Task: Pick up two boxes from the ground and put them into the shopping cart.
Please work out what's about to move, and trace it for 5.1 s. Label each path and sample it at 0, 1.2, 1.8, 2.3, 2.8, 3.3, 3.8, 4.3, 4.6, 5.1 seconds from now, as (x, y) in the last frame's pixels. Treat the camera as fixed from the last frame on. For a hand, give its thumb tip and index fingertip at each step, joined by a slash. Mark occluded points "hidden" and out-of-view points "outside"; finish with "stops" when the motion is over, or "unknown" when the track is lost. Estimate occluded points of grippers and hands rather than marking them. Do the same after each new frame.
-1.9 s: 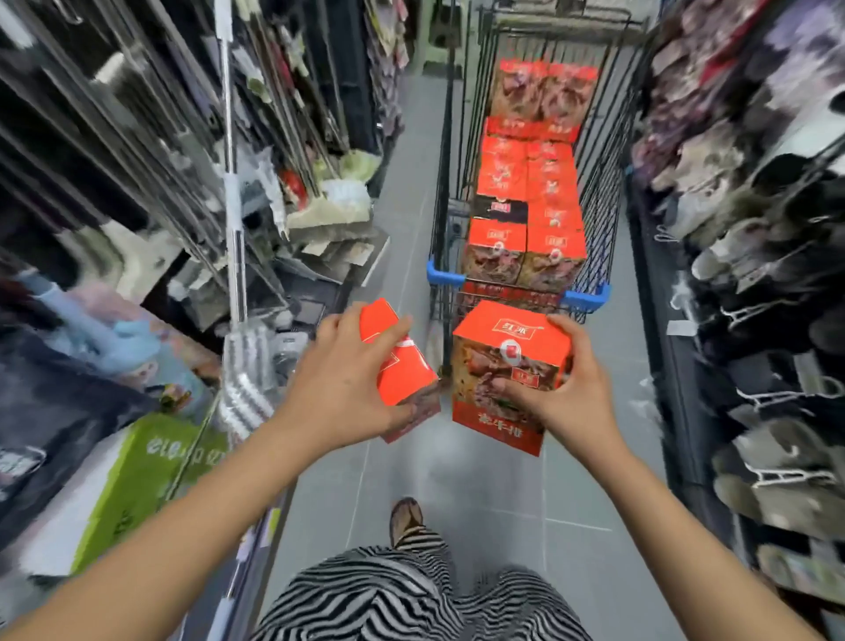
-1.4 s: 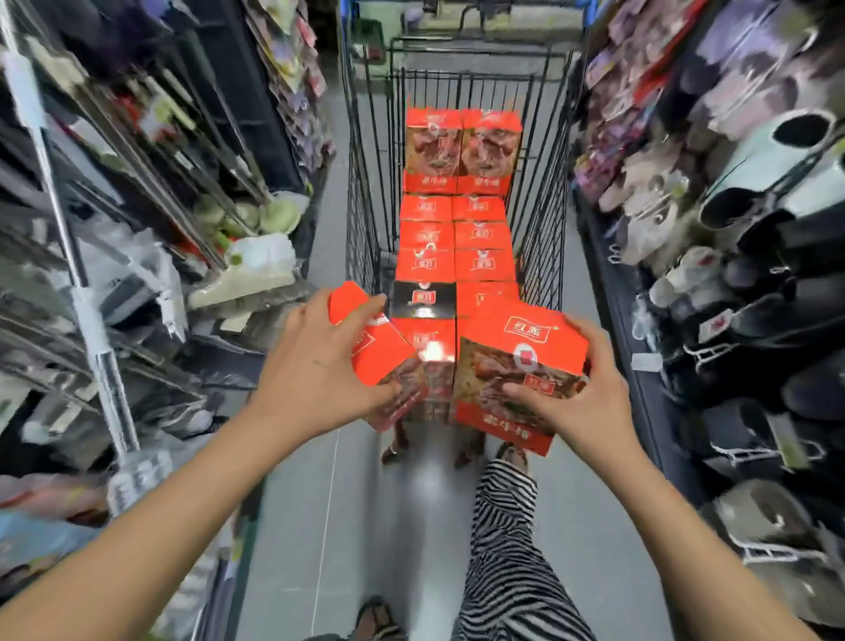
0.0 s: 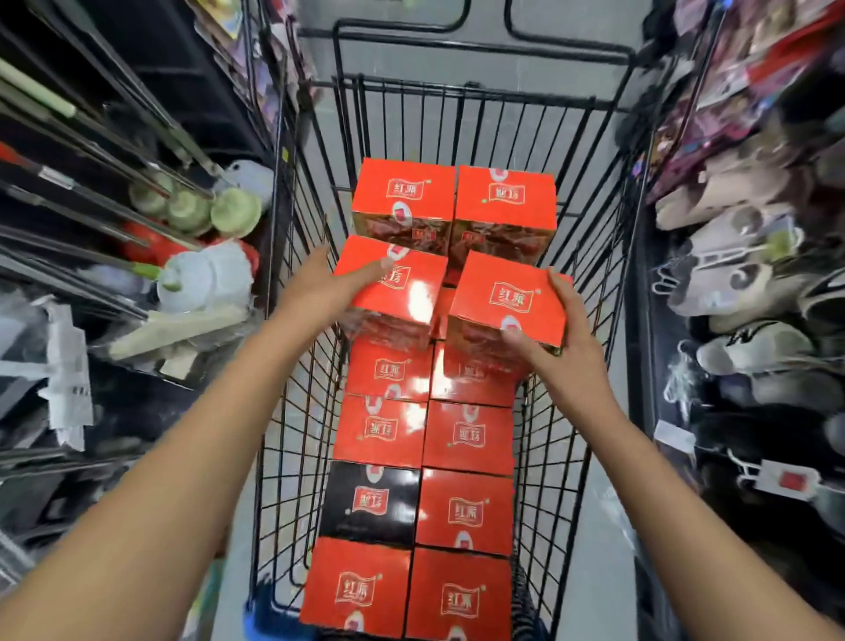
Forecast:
red snack box with steak picture: (389, 291) (400, 276) (394, 290) (397, 289) (394, 292) (391, 290) (391, 290) hidden hidden hidden
red snack box with steak picture: (506, 311) (500, 284) (499, 301) (499, 301) (500, 301) (494, 300) (494, 300) hidden hidden hidden
left hand: (394, 262)/(356, 254) (376, 215)/(367, 202) (365, 228)/(363, 229) (361, 229)/(362, 224) (368, 231)/(362, 222) (311, 357)/(277, 323) outside outside outside unknown
right hand: (499, 335)/(548, 270) (497, 240)/(541, 197) (498, 257)/(540, 221) (503, 259)/(541, 219) (502, 262)/(544, 215) (406, 397)/(416, 338) outside outside outside outside

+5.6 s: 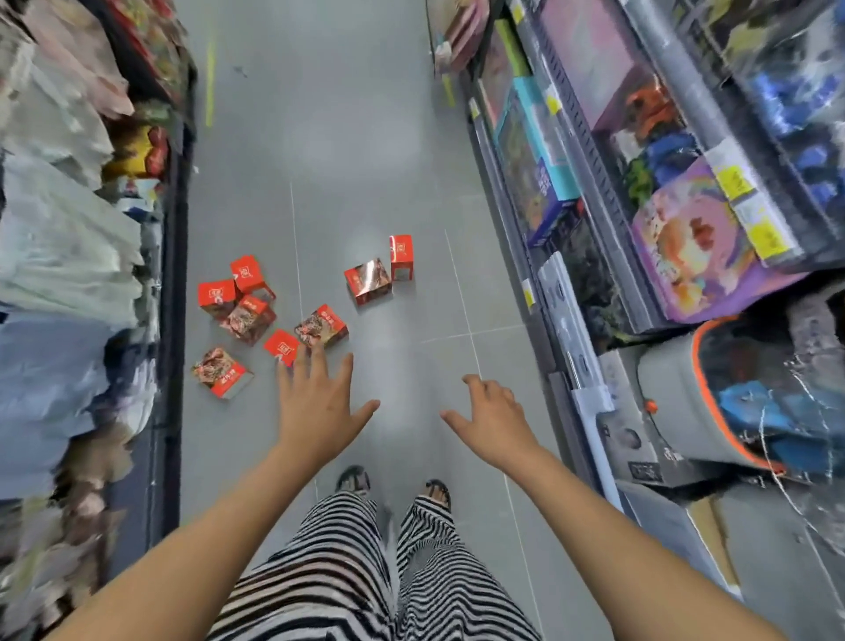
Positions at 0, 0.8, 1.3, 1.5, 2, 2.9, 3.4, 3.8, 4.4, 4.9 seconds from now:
red snack box with steak picture: (368, 280) (368, 280) (368, 280) (366, 276) (356, 267) (363, 258) (374, 225) (398, 162) (453, 63) (553, 130)
red snack box with steak picture: (401, 256) (401, 256) (401, 256) (402, 254) (403, 257) (403, 253) (428, 247) (462, 183) (534, 130) (622, 271)
left hand: (375, 400)/(342, 353) (376, 278)/(359, 257) (385, 288)/(374, 258) (384, 283)/(372, 257) (375, 280)/(337, 259) (377, 266)/(366, 240) (392, 237)/(379, 206) (415, 173)/(408, 127) (478, 87)/(483, 7) (524, 179)/(615, 93)
right hand: (444, 407)/(467, 378) (413, 260)/(428, 249) (399, 272)/(403, 240) (398, 266)/(401, 238) (390, 265)/(410, 244) (399, 260)/(408, 239) (419, 251)/(433, 229) (448, 188)/(470, 155) (511, 124)/(571, 81) (590, 242)/(709, 241)

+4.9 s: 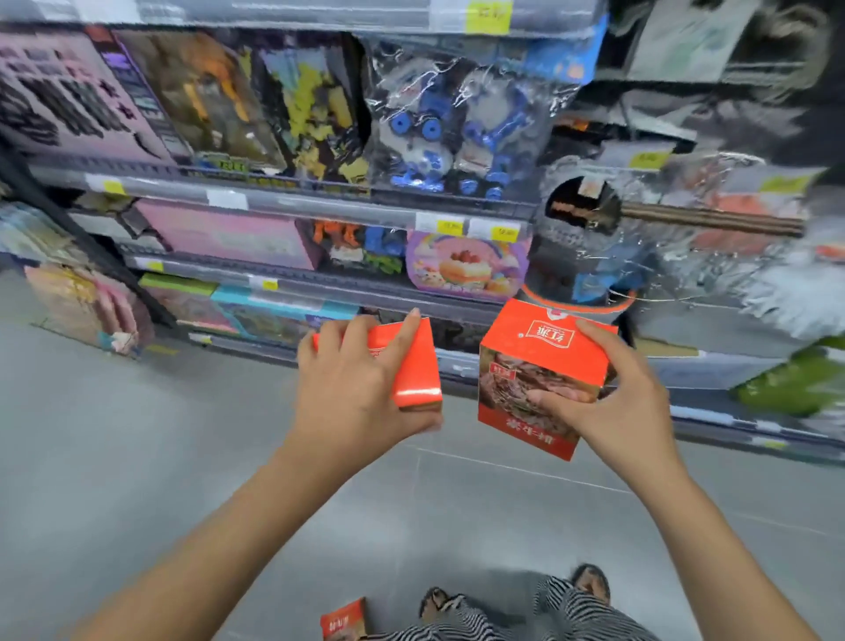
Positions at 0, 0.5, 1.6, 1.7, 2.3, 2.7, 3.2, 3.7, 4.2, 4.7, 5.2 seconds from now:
red snack box with steak picture: (389, 366) outside outside outside outside outside outside outside outside outside outside
red snack box with steak picture: (544, 377) outside outside outside outside hidden outside outside outside hidden outside
left hand: (443, 427)/(406, 316) outside outside outside unknown
right hand: (526, 399)/(568, 321) outside outside outside unknown

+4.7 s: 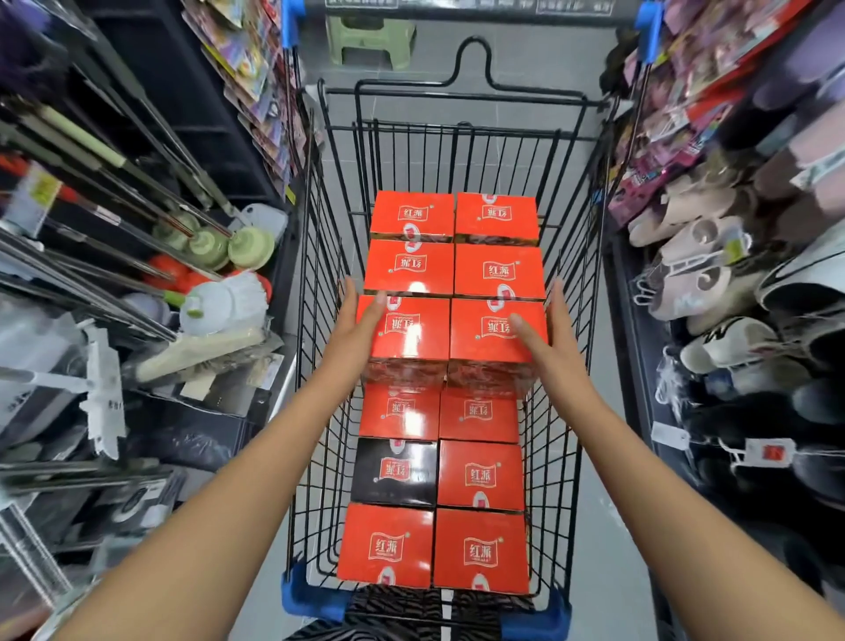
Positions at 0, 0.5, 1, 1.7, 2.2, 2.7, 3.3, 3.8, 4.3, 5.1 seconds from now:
left hand: (390, 290)/(351, 273) (401, 301)/(367, 271) (375, 328)/(344, 291) outside unknown
right hand: (509, 317)/(552, 273) (500, 325)/(525, 283) (511, 345)/(527, 307) outside outside unknown

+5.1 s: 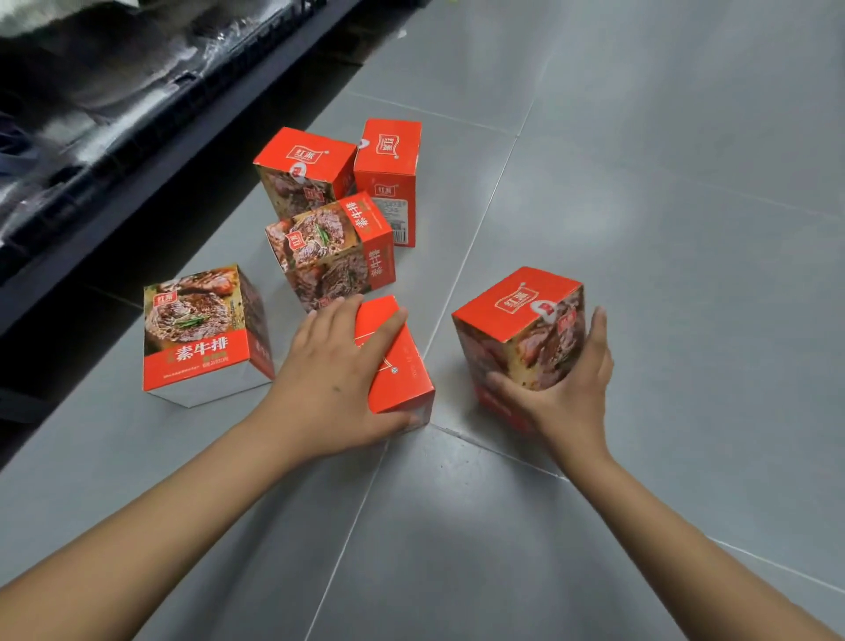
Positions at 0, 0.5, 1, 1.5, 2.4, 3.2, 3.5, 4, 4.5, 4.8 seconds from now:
red snack box with steak picture: (387, 363) (392, 360) (393, 290) (448, 270) hidden hidden hidden hidden hidden hidden
red snack box with steak picture: (520, 341) (497, 394) (542, 320) (674, 387) hidden hidden hidden hidden hidden hidden
left hand: (421, 414)/(396, 307) (428, 417)/(416, 307) (428, 326)/(412, 247) (548, 294)/(477, 203) unknown
right hand: (487, 379)/(594, 305) (504, 453)/(561, 342) (525, 343)/(577, 277) (666, 399)/(760, 324) unknown

